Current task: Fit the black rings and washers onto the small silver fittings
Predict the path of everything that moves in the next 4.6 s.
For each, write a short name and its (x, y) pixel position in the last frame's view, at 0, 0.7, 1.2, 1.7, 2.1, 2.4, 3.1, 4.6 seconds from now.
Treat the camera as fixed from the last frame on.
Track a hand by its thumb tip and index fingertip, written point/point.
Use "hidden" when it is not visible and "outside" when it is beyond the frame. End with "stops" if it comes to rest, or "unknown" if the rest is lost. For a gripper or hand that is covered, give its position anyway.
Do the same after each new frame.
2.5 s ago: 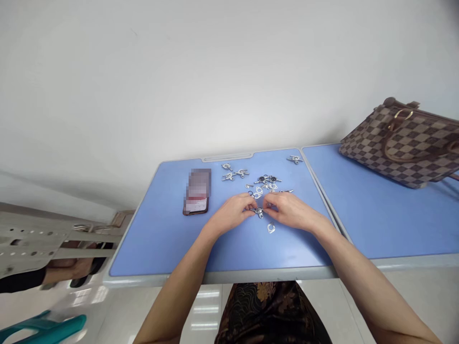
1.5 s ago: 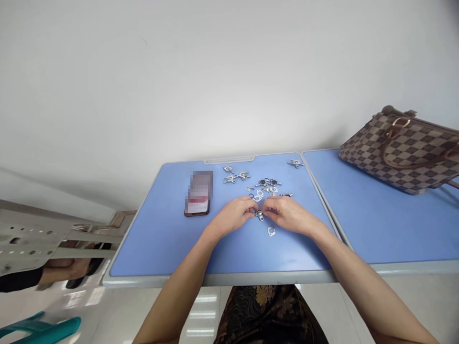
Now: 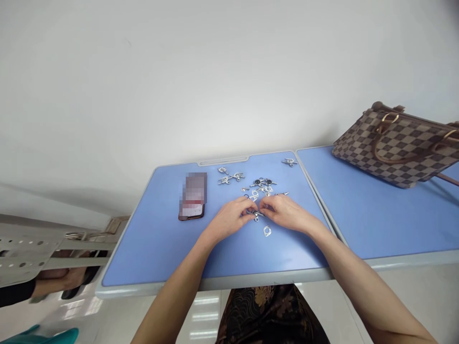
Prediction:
right hand: (264, 210)/(262, 215) (263, 211)/(261, 215) (265, 210)/(261, 216) (263, 213)/(263, 217) (263, 214)/(264, 219) (263, 214)/(263, 219) (261, 214)/(263, 219) (272, 204)/(269, 206)

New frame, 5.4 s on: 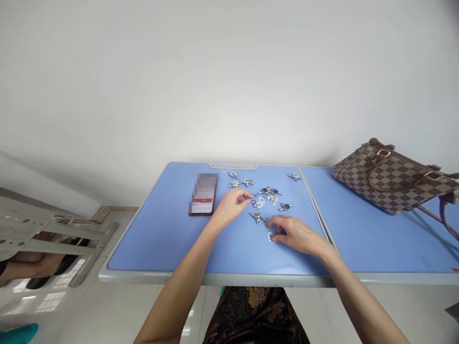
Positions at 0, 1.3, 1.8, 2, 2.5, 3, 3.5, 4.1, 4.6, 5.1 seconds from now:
flat silver washer: (270, 236) (264, 212) (266, 216) (265, 217) (262, 216) (258, 215) (259, 216) hidden hidden hidden
left hand: (248, 200)/(252, 201) (262, 210)/(261, 215) (259, 208)/(260, 210) (255, 217)/(262, 210) (256, 216)/(261, 216) (256, 217)/(262, 215) (260, 222)/(263, 213) (260, 216)/(261, 216) (259, 217)/(263, 217) (258, 218)/(258, 221)
right hand: (274, 236)/(269, 230) (267, 211)/(265, 212) (273, 214)/(271, 218) (272, 214)/(270, 218) (270, 214)/(268, 218) (266, 213)/(265, 216) (267, 210)/(265, 213) (268, 216)/(266, 217) (269, 216)/(266, 217) (268, 221)/(268, 224)

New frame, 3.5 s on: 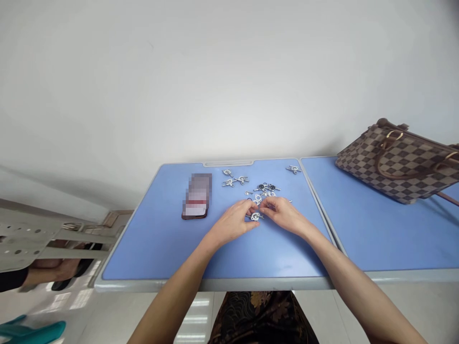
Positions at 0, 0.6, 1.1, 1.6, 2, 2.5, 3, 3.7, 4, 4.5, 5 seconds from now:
left hand: (256, 223)/(258, 213) (255, 216)/(257, 216) (255, 217)/(259, 217) (254, 219)/(254, 221) stops
right hand: (263, 209)/(262, 213) (265, 215)/(263, 217) (266, 216)/(263, 217) (266, 221)/(266, 223) (265, 222)/(266, 225) (266, 222)/(267, 228) (267, 223)/(265, 224) (265, 220)/(255, 221) (265, 221)/(255, 222) (271, 223)/(255, 226) (277, 225)/(257, 224)

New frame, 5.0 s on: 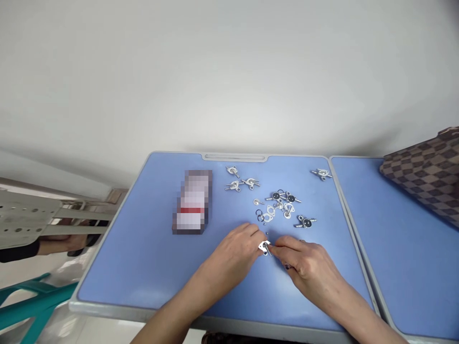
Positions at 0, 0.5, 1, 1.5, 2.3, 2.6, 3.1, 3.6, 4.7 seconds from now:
right hand: (297, 258)/(269, 252) (298, 257)/(269, 253) (293, 252)/(271, 254) (289, 253)/(269, 251) (282, 245)/(270, 249) (281, 244)/(269, 251) (279, 246)/(270, 254) (280, 246)/(269, 252) (286, 239)/(279, 242)

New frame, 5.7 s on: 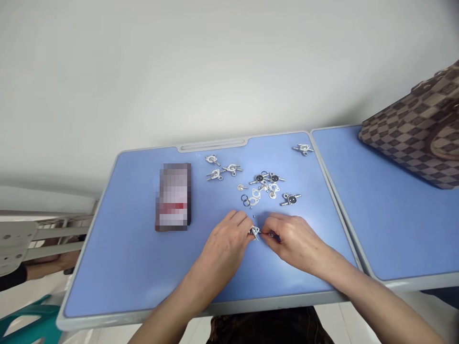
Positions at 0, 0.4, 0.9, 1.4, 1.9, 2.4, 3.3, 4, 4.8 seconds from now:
right hand: (267, 232)/(268, 239) (265, 217)/(256, 218) (265, 219)/(256, 221) (260, 229)/(257, 237) (257, 229)/(260, 234) (259, 225)/(260, 232) (269, 229)/(257, 234) (276, 221)/(269, 221) (270, 226)/(264, 231)

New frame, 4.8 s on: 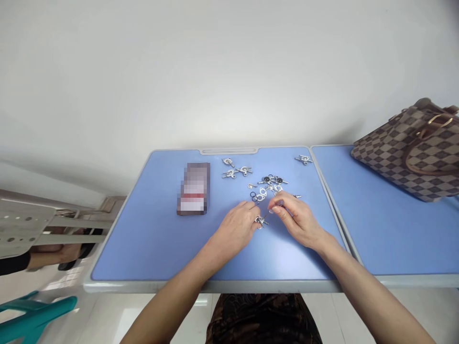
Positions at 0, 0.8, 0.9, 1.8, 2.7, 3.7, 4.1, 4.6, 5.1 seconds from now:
right hand: (275, 207)/(270, 212) (275, 209)/(269, 214) (275, 210)/(269, 214) (267, 207)/(270, 212) (270, 210)/(264, 206) (276, 202)/(268, 193) (273, 208)/(262, 198) (274, 213)/(257, 198) (270, 212)/(258, 197)

